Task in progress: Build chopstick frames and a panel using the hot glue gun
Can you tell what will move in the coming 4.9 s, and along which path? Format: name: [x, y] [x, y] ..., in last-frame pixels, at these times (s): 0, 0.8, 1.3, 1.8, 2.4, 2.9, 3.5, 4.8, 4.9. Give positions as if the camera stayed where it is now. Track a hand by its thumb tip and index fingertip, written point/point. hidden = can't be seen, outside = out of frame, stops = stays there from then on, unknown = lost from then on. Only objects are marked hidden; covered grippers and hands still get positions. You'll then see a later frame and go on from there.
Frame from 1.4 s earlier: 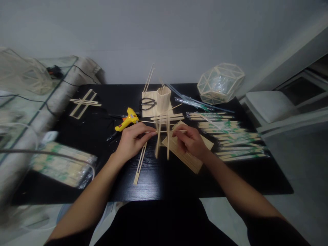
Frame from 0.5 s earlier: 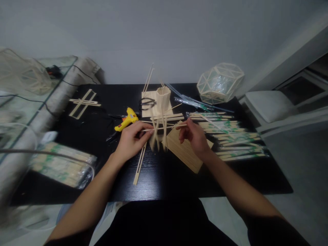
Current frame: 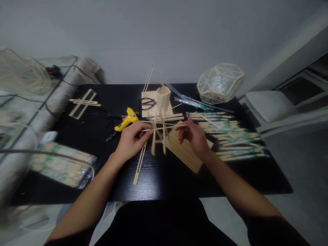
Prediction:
cross-shaped chopstick frame with axle: [159, 128] [159, 129] [159, 128] [157, 123] [170, 135] [168, 130] [168, 130] [171, 137] [166, 129]
left hand: [153, 131]/[153, 130] [153, 131]/[153, 130] [153, 130]/[154, 130] [149, 126]/[149, 126] [162, 138]/[164, 137] [160, 137]/[163, 137] [160, 136]/[162, 136] [161, 138]/[164, 138] [159, 135]/[161, 135]
right hand: [189, 115]/[176, 130] [187, 115]/[177, 131] [176, 123]/[176, 126] [179, 124]/[177, 121] [178, 123]/[177, 121] [181, 122]/[180, 120] [180, 123]/[179, 121] [183, 119]/[181, 118] [183, 121]/[180, 119]

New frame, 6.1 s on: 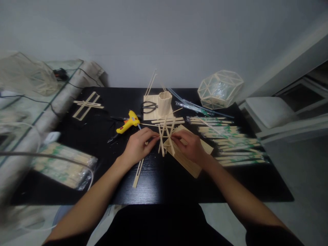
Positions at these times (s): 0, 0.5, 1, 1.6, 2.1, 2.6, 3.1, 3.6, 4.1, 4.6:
flat chopstick panel: [189, 152] [189, 152] [189, 152] [189, 152] [189, 152] [189, 152] [189, 152] [187, 158] [182, 162] [175, 165]
left hand: [158, 138]/[160, 137] [157, 139]/[159, 139] [155, 141]/[156, 141] [154, 142]/[157, 141] [156, 142]/[157, 141] [156, 142]/[156, 143] [155, 143]/[156, 143] [154, 143]/[155, 144] [152, 142]/[154, 143] [156, 145]/[158, 145]
right hand: [173, 137]/[171, 138] [172, 139]/[170, 140] [171, 141]/[169, 140] [170, 141]/[168, 140] [170, 142]/[167, 141] [171, 141]/[169, 136] [179, 140]/[173, 134] [178, 143]/[176, 136] [174, 141]/[180, 138] [171, 139]/[173, 138]

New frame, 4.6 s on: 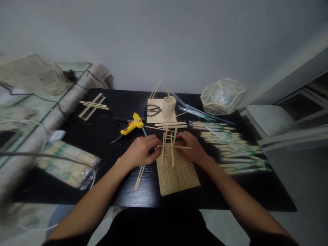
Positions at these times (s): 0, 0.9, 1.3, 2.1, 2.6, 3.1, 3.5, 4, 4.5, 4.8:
cross-shaped chopstick frame with axle: [168, 146] [173, 150] [175, 152] [175, 152] [173, 146] [171, 142] [167, 137] [164, 134] [162, 130] [150, 122]
flat chopstick panel: [177, 169] [176, 162] [175, 162] [175, 162] [174, 163] [173, 166] [173, 165] [174, 164] [172, 165] [185, 155]
left hand: [160, 147]/[162, 147] [165, 152]/[166, 153] [166, 153]/[167, 154] [165, 154]/[166, 153] [164, 148]/[165, 148] [161, 144]/[162, 145] [159, 140]/[160, 141] [156, 137]/[156, 140] [153, 136]/[156, 135] [145, 128]/[147, 127]
right hand: [174, 142]/[175, 141] [178, 138]/[177, 140] [177, 138]/[177, 140] [177, 138]/[176, 140] [176, 139]/[175, 142] [174, 142]/[173, 143] [172, 149]/[182, 141] [176, 158]/[178, 140] [178, 161]/[183, 147] [195, 145]/[196, 145]

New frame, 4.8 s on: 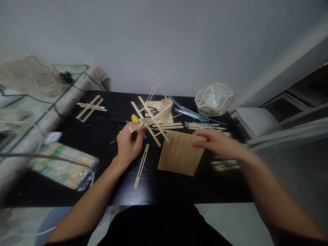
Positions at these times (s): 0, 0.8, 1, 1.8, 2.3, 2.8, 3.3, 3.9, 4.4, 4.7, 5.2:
cross-shaped chopstick frame with axle: [149, 122] [150, 123] [152, 124] [153, 126] [155, 127] [157, 128] [157, 128] [155, 128] [142, 118] stops
flat chopstick panel: [181, 153] [181, 158] stops
thin wooden skewer: hidden hidden hidden hidden hidden hidden hidden hidden [161, 131] [162, 133] [164, 137]
left hand: [144, 128]/[146, 127] [144, 129]/[146, 128] [146, 130]/[148, 129] [146, 131]/[149, 131] [148, 132]/[150, 133] [149, 134]/[152, 133] [149, 133]/[151, 133] [148, 133]/[150, 132] [138, 125]/[138, 123] [137, 124]/[138, 123] [140, 125]/[140, 124]
right hand: [191, 144]/[192, 144] [203, 151]/[198, 150] [195, 147]/[190, 145] [187, 143]/[181, 143] [160, 162]/[159, 146] [160, 162]/[159, 145] [158, 177]/[159, 146] [172, 137]/[169, 136] [174, 136]/[169, 135] [180, 136]/[173, 135] [177, 131]/[174, 131]

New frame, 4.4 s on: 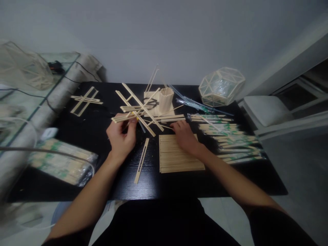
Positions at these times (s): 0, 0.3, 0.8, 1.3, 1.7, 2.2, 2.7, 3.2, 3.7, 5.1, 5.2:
cross-shaped chopstick frame with axle: [138, 111] [138, 111] [140, 112] [141, 112] [142, 113] [140, 112] [137, 110] [137, 111] [138, 111] [81, 118] [81, 119]
short chopstick piece: hidden hidden hidden [164, 118] [164, 118] [178, 104] [173, 124] [167, 127] [166, 130] [172, 129] [172, 129]
thin wooden skewer: [160, 125] [161, 127] [163, 133] [157, 135] stops
left hand: [134, 119]/[135, 117] [133, 118]/[135, 117] [136, 119]/[138, 118] [137, 119]/[139, 118] [138, 120]/[139, 119] [136, 119]/[138, 118] [134, 117]/[134, 117] [134, 118]/[134, 117] [134, 118]/[134, 116] [79, 126]/[74, 128] [80, 128]/[75, 130]
right hand: [175, 129]/[170, 128] [182, 129]/[175, 128] [179, 123]/[175, 124] [173, 117]/[172, 119] [173, 118]/[172, 119] [179, 113]/[178, 114] [167, 131]/[168, 131] [163, 133]/[163, 132] [163, 134]/[162, 134] [166, 134]/[164, 134] [166, 134]/[164, 135]

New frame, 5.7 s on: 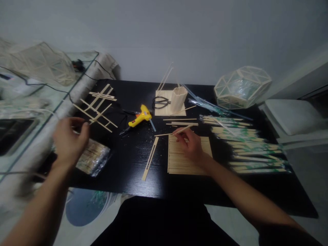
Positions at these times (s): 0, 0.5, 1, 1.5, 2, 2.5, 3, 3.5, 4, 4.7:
yellow hot glue gun: [142, 115] [143, 115] [143, 114] [152, 129] [156, 134] [157, 134] [157, 135] [157, 135] [155, 134] [154, 132]
short chopstick piece: [183, 129] [183, 129] [181, 131] [184, 128] [184, 127] [184, 126] [184, 127] [184, 127] [183, 128] [176, 130]
left hand: [90, 126]/[85, 125] [139, 126]/[137, 116] [138, 124]/[137, 113] [151, 134]/[146, 134] [155, 140]/[147, 140] [157, 139]/[148, 141] [157, 140]/[148, 141] [158, 140]/[150, 141] [156, 139]/[148, 139] [154, 137]/[147, 138]

